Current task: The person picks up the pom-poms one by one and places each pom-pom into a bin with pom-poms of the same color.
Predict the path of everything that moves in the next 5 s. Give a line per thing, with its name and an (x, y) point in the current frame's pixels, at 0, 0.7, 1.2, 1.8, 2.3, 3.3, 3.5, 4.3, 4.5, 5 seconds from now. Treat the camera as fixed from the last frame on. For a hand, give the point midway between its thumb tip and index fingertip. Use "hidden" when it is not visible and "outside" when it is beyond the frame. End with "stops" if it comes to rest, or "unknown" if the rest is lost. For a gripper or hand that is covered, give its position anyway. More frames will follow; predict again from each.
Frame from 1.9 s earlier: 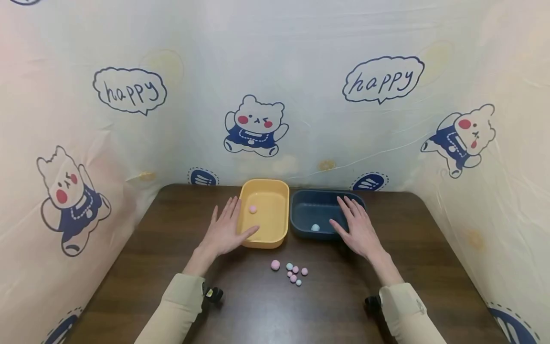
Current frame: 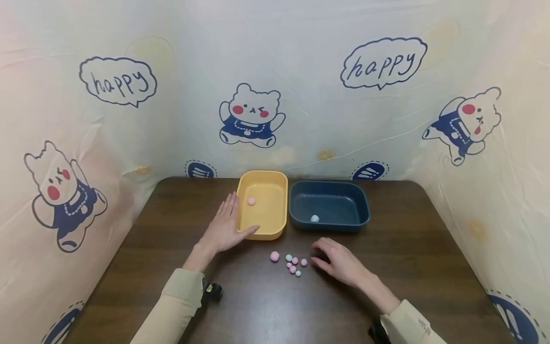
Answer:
small pink pom-pom: (303, 262) (303, 262) (303, 262) (303, 262) (303, 262) (304, 257) (303, 254) (299, 246) (297, 244) (292, 239)
right hand: (303, 257) (299, 261) (296, 262) (295, 262) (295, 264) (294, 261) (292, 258) (289, 249) (287, 248) (282, 242)

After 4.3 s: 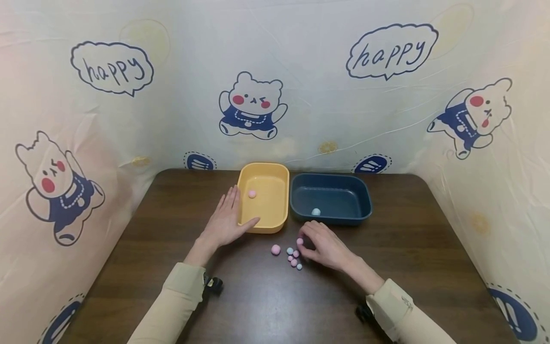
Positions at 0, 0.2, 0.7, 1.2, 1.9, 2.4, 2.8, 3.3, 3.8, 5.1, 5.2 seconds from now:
small pink pom-pom: (300, 241) (298, 239) (293, 233) (291, 225) (286, 214) (285, 210) (282, 207) (275, 206) hidden hidden hidden
right hand: (290, 244) (288, 242) (284, 237) (282, 229) (277, 217) (274, 213) (271, 210) (266, 209) (264, 211) (271, 223) (272, 223)

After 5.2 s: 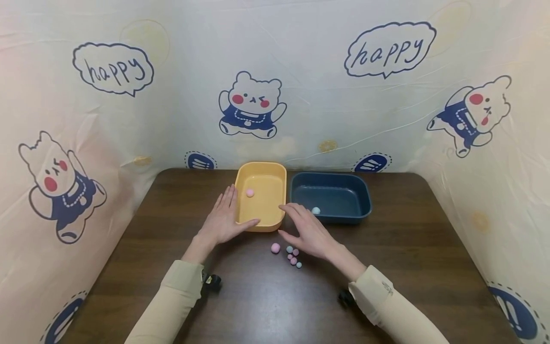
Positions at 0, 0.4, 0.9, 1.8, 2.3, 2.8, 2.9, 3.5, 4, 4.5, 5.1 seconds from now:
small pink pom-pom: (296, 252) (296, 252) (296, 252) (296, 252) (296, 252) (296, 252) (296, 252) (296, 252) (295, 250) (294, 247) (295, 240)
right hand: (271, 221) (274, 227) (280, 233) (285, 246) (287, 251) (288, 252) (288, 252) (286, 254) (287, 254) (286, 250) (286, 244)

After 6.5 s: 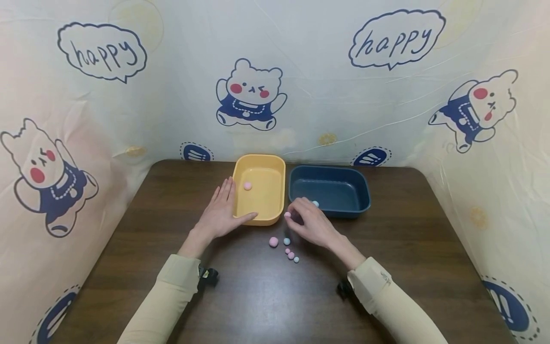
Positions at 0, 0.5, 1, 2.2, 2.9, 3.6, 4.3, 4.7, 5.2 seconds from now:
small pink pom-pom: (287, 215) (285, 210) (283, 205) (272, 198) (268, 197) hidden hidden hidden hidden
right hand: (278, 217) (275, 213) (273, 208) (263, 200) (259, 199) (259, 201) (257, 203) (257, 209) (258, 218)

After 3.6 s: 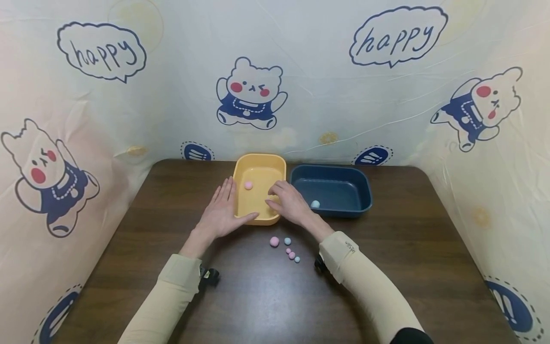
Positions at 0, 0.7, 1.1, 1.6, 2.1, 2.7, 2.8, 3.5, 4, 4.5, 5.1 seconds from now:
right hand: (259, 200) (258, 202) (257, 209) (258, 217) (259, 227) (263, 235) (264, 236) (264, 240) stops

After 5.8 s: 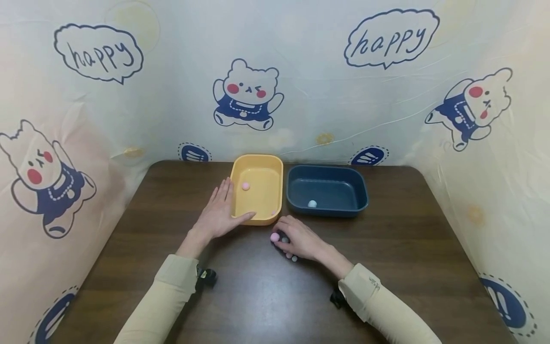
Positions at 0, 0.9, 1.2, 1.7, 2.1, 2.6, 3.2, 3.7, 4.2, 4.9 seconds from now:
large pink pom-pom: (275, 237) (277, 230) (277, 227) (274, 219) (275, 214) (272, 205) (269, 200) stops
right hand: (266, 239) (267, 233) (267, 230) (265, 224) (264, 218) (263, 209) (260, 202) stops

